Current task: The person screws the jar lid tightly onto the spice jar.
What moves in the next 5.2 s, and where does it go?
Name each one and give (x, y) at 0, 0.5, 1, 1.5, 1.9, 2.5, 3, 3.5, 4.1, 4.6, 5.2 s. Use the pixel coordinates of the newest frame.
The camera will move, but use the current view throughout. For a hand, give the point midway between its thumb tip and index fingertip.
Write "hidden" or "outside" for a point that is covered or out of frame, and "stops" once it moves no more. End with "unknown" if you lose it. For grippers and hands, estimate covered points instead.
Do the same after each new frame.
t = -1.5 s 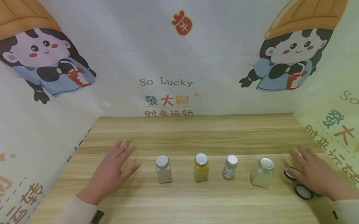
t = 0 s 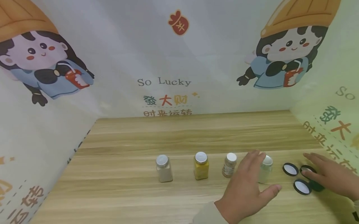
black jar lid with white liner: (291, 169) (291, 169) (291, 169) (291, 169) (289, 166) (288, 158) (281, 150) (271, 149) (268, 152) (267, 149) (266, 155)
left hand: (260, 164) (260, 158) (258, 156) (252, 158) (254, 163) (254, 164) stops
right hand: (289, 159) (285, 157) (275, 157) (270, 161) (270, 163) (269, 156) (262, 148) (255, 148) (250, 150) (250, 149) (255, 156)

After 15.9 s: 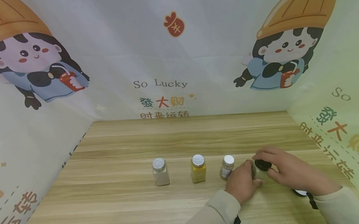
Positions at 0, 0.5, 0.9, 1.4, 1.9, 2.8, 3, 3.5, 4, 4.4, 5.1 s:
left hand: (249, 169) (249, 170) (249, 170) (249, 169) (249, 169) (248, 177) (250, 179) (229, 156) (221, 158) (221, 160) (221, 161)
right hand: (250, 161) (248, 160) (248, 160) (248, 159) (249, 161) (249, 161) (249, 161) (249, 161) (248, 161) (249, 160) (275, 156)

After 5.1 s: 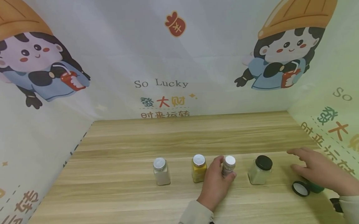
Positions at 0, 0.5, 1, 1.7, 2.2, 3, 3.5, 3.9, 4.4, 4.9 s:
green spice jar cap: (316, 187) (316, 187) (316, 187) (318, 186) (314, 177) (300, 162) (305, 166) (301, 162) (288, 155) (259, 151)
right hand: (275, 156) (287, 171) (295, 175) (299, 178) (294, 172) (278, 158) (285, 162) (279, 160) (269, 154) (243, 149)

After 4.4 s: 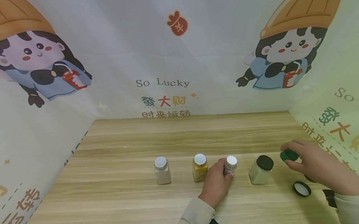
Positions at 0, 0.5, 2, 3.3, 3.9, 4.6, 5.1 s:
green spice jar cap: (289, 155) (260, 150) (237, 157) (232, 160) stops
right hand: (270, 154) (244, 149) (223, 158) (222, 159) stops

